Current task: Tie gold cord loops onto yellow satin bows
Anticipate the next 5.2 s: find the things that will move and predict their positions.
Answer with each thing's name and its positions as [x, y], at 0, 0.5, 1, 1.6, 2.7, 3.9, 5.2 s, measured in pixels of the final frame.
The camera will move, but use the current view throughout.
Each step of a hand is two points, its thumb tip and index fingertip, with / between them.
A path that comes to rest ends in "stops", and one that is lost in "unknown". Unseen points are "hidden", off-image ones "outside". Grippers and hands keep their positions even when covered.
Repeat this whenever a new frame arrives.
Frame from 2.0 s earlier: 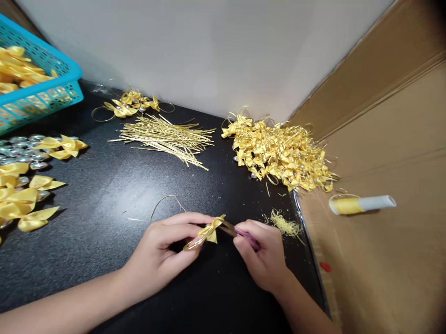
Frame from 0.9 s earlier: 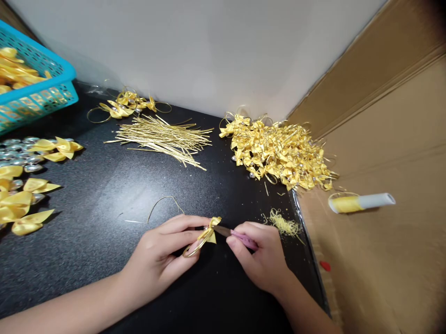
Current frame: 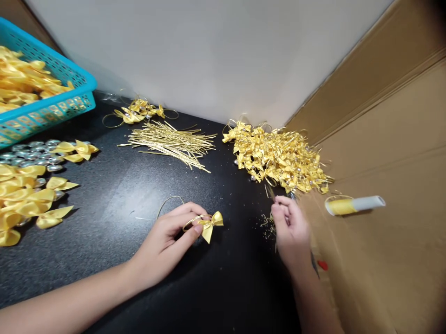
yellow satin bow with gold loop: [210, 225] [212, 224] [215, 241] [209, 238] [210, 226] hidden hidden
pink thread snips: [276, 205] [338, 250] [333, 244] [335, 249] stops
thin gold cord piece: [171, 197] [171, 197] [171, 197] [171, 197] [171, 197] [171, 197] [168, 217]
left hand: [201, 223]/[204, 240] [206, 227]/[205, 242] [207, 244]/[209, 259] [200, 234]/[200, 250] [208, 234]/[204, 223] [212, 301]/[211, 303] [142, 265]/[146, 216]
right hand: [272, 208]/[269, 207] [332, 246]/[333, 247] [331, 243]/[330, 238] [215, 230]/[225, 249] [221, 232]/[221, 230] unknown

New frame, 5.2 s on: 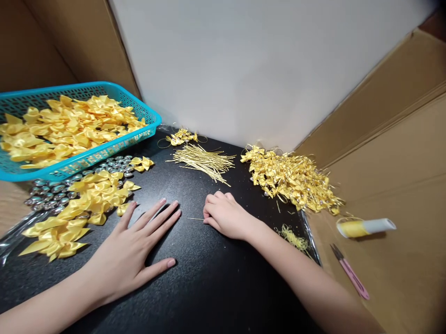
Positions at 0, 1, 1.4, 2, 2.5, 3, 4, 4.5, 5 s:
thin gold cord piece: [197, 219] [218, 220] [228, 220] [234, 215] [235, 218] [233, 220] [231, 221] [232, 227] [234, 227]
left hand: [177, 256]/[185, 215] [223, 231]/[217, 238] [225, 222]/[221, 234] [230, 205]/[228, 206] [233, 222]/[237, 225] [232, 224]/[235, 226] [231, 219]/[226, 232] [228, 226]/[219, 238] [228, 229]/[222, 242]
right hand: [204, 221]/[208, 221] [219, 227]/[221, 228] [236, 220]/[234, 217] [235, 219]/[233, 224] [238, 221]/[232, 221] [234, 223]/[229, 223] [229, 224]/[234, 229] [232, 225]/[235, 230] [235, 222]/[235, 228]

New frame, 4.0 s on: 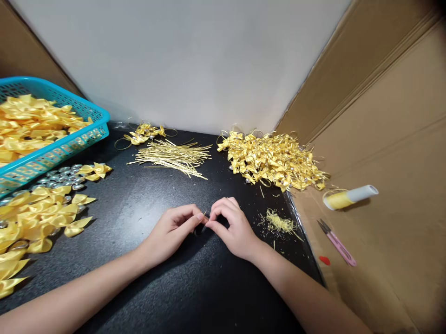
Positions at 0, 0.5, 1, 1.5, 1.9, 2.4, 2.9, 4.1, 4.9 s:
thin gold cord piece: [205, 219] [205, 225] [206, 225] [204, 222] [204, 224] [209, 219] [206, 226] [203, 225] [203, 229]
left hand: [205, 216]/[203, 231] [202, 225]/[193, 240] [202, 228]/[195, 243] [202, 223]/[195, 239] [203, 226]/[196, 241] [207, 216]/[208, 227] [205, 223]/[199, 238] [203, 229]/[203, 232] [203, 237]/[193, 226]

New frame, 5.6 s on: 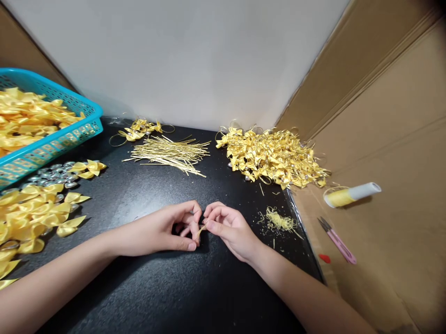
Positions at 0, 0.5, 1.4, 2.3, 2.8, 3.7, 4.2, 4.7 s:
thin gold cord piece: [201, 229] [201, 228] [197, 227] [196, 230] [196, 228] [195, 239] [197, 239] [197, 243]
left hand: [201, 243]/[192, 230] [200, 236]/[201, 227] [197, 235]/[191, 224] [198, 237]/[187, 225] [196, 234]/[185, 222] [186, 248]/[185, 239] [199, 243]/[187, 252] [194, 252]/[187, 260]
right hand: [205, 226]/[210, 227] [206, 223]/[212, 223] [201, 234]/[203, 236] [200, 229]/[200, 228] [207, 238]/[204, 219] [203, 238]/[199, 227] stops

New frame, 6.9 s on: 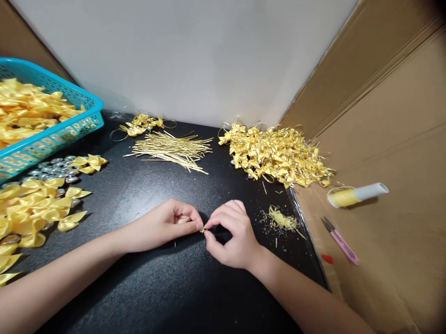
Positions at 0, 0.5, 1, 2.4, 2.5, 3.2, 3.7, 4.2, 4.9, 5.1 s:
thin gold cord piece: [203, 230] [203, 229] [206, 227] [209, 224] [209, 224] [210, 220] [212, 216] [214, 203] [193, 214] [186, 218]
left hand: [206, 224]/[197, 236] [207, 224]/[197, 236] [206, 224]/[197, 235] [208, 224]/[198, 236] [207, 224]/[198, 236] [207, 224]/[196, 236] [206, 220]/[194, 233] [198, 215]/[193, 231] unknown
right hand: [209, 230]/[209, 233] [209, 229]/[210, 236] [214, 227]/[214, 231] [213, 221]/[215, 229] [214, 220]/[216, 228] [223, 215]/[224, 223] [225, 211]/[229, 217] [239, 192]/[239, 198] [328, 230]/[331, 228] [347, 247]/[349, 243]

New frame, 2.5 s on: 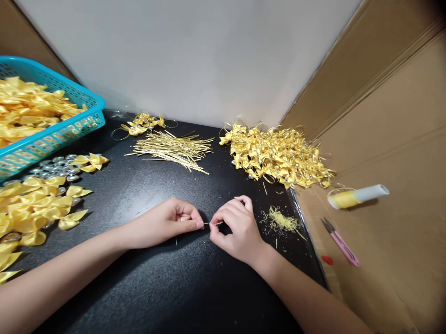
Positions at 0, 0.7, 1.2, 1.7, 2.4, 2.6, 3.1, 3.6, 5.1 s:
pink thread snips: [341, 242] [341, 242] [341, 242] [341, 242] [340, 239] [343, 242] [350, 240] [285, 234] [298, 239]
thin gold cord piece: [209, 224] [211, 220] [213, 216] [215, 203] [194, 214] [186, 218] [203, 210] [235, 214] [277, 222]
left hand: [208, 224]/[199, 236] [207, 224]/[197, 236] [206, 220]/[194, 233] [198, 215]/[194, 231] unknown
right hand: [214, 220]/[216, 228] [224, 215]/[225, 223] [226, 211]/[230, 217] [239, 193]/[240, 198] [329, 231]/[331, 230] [347, 249]/[349, 245] [350, 244]/[344, 240] [276, 234]/[264, 231] [289, 241]/[281, 259]

